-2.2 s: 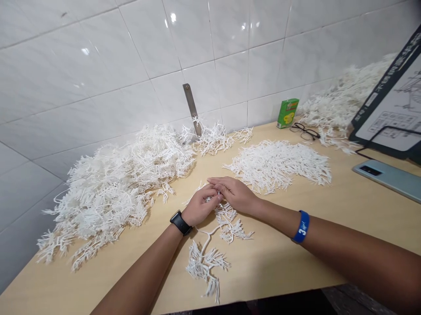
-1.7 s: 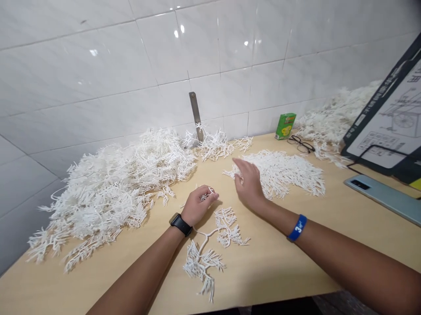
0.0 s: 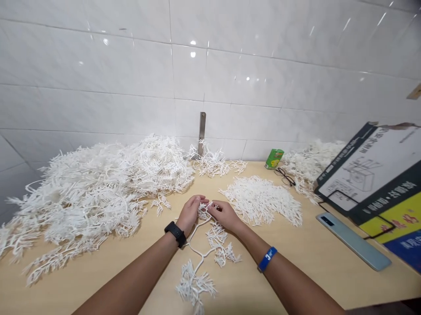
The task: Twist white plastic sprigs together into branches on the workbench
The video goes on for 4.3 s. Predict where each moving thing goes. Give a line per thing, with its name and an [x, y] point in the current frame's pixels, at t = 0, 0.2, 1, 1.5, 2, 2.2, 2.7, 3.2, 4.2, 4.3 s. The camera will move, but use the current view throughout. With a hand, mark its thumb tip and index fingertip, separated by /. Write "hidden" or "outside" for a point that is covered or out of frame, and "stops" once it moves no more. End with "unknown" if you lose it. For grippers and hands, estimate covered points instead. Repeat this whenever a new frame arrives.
white plastic branch with sprigs: [205, 249] [208, 250] [207, 243] [207, 242] [205, 243] stops
left hand: [202, 197]/[204, 199] [204, 196]/[207, 200] [214, 197]/[216, 195] [216, 202]/[217, 206] [212, 195]/[215, 196] [214, 197]/[219, 196] [220, 204]/[218, 212] [217, 202]/[221, 201] [208, 194]/[213, 198] [213, 198]/[215, 203]
right hand: [208, 208]/[210, 214] [213, 201]/[215, 209] [211, 204]/[214, 210] [212, 203]/[213, 208] [212, 205]/[213, 210] [213, 204]/[209, 204] [217, 204]/[216, 212] [216, 208]/[222, 217] [235, 193]/[229, 188] [224, 200]/[219, 193]

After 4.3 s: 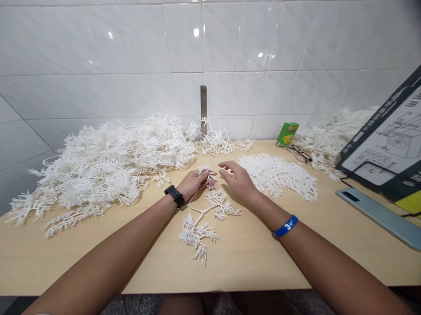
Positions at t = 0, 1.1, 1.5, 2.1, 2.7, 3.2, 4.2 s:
right hand: [223, 172]/[219, 165] [213, 183]/[221, 189] [225, 174]/[225, 181] [211, 182]/[213, 187] [216, 186]/[221, 190] [221, 172]/[219, 173] [214, 183]/[220, 188]

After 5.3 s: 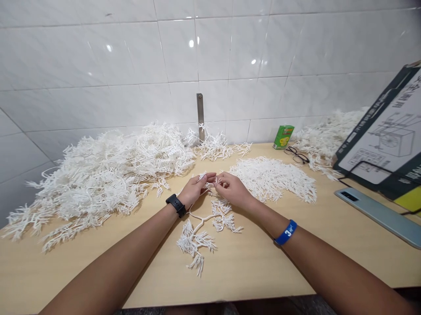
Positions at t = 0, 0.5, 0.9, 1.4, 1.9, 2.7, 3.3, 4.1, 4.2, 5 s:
white plastic branch with sprigs: [203, 220] [205, 222] [203, 220] [203, 221] [203, 221] [208, 228] [211, 227] [210, 220] [210, 222] [208, 224]
left hand: [211, 175]/[216, 175] [210, 176]/[214, 181] [199, 172]/[206, 175] [215, 183]/[219, 187] [210, 175]/[214, 180] [207, 177]/[212, 182] [207, 177]/[211, 182] [213, 179]/[213, 176] [216, 182]/[213, 175] [220, 192]/[221, 172]
right hand: [215, 184]/[219, 191] [216, 190]/[223, 194] [223, 179]/[225, 186] [213, 185]/[211, 180] [213, 186]/[215, 193] [216, 186]/[221, 191] [214, 188]/[215, 192] [230, 173]/[223, 170] [221, 178]/[215, 175] [217, 186]/[211, 186]

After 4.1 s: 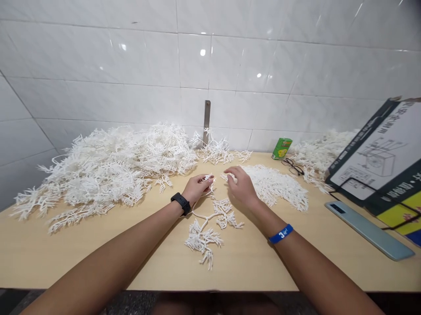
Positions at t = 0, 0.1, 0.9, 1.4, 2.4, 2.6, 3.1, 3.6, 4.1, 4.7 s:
left hand: [215, 180]/[214, 178] [217, 183]/[215, 177] [220, 193]/[223, 175] [219, 191]/[219, 188] [218, 184]/[217, 185] [217, 182]/[216, 184] [215, 183]/[215, 185] [220, 183]/[218, 185] [223, 188]/[220, 182] [224, 186]/[218, 182]
right hand: [230, 176]/[224, 173] [222, 180]/[217, 177] [217, 187]/[212, 187] [224, 184]/[222, 186] [225, 183]/[224, 184] [223, 185]/[222, 187] [223, 184]/[221, 187] [223, 185]/[221, 187] [227, 178]/[224, 178] [223, 183]/[222, 185]

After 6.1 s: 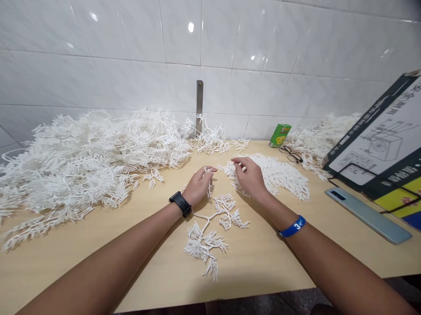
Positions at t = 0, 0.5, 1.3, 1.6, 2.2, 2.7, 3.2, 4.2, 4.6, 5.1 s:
left hand: [213, 173]/[217, 172] [218, 178]/[216, 173] [215, 177]/[213, 182] [216, 175]/[215, 179] [216, 176]/[215, 176] [221, 180]/[222, 182] [221, 177]/[224, 173] [214, 176]/[211, 176] [215, 177]/[213, 176] [215, 175]/[209, 177]
right hand: [236, 166]/[229, 162] [221, 176]/[218, 179] [220, 177]/[217, 180] [221, 177]/[219, 180] [240, 165]/[235, 166] [219, 175]/[217, 174] [222, 172]/[219, 176] [216, 179]/[215, 176] [217, 178]/[218, 181] [215, 178]/[215, 182]

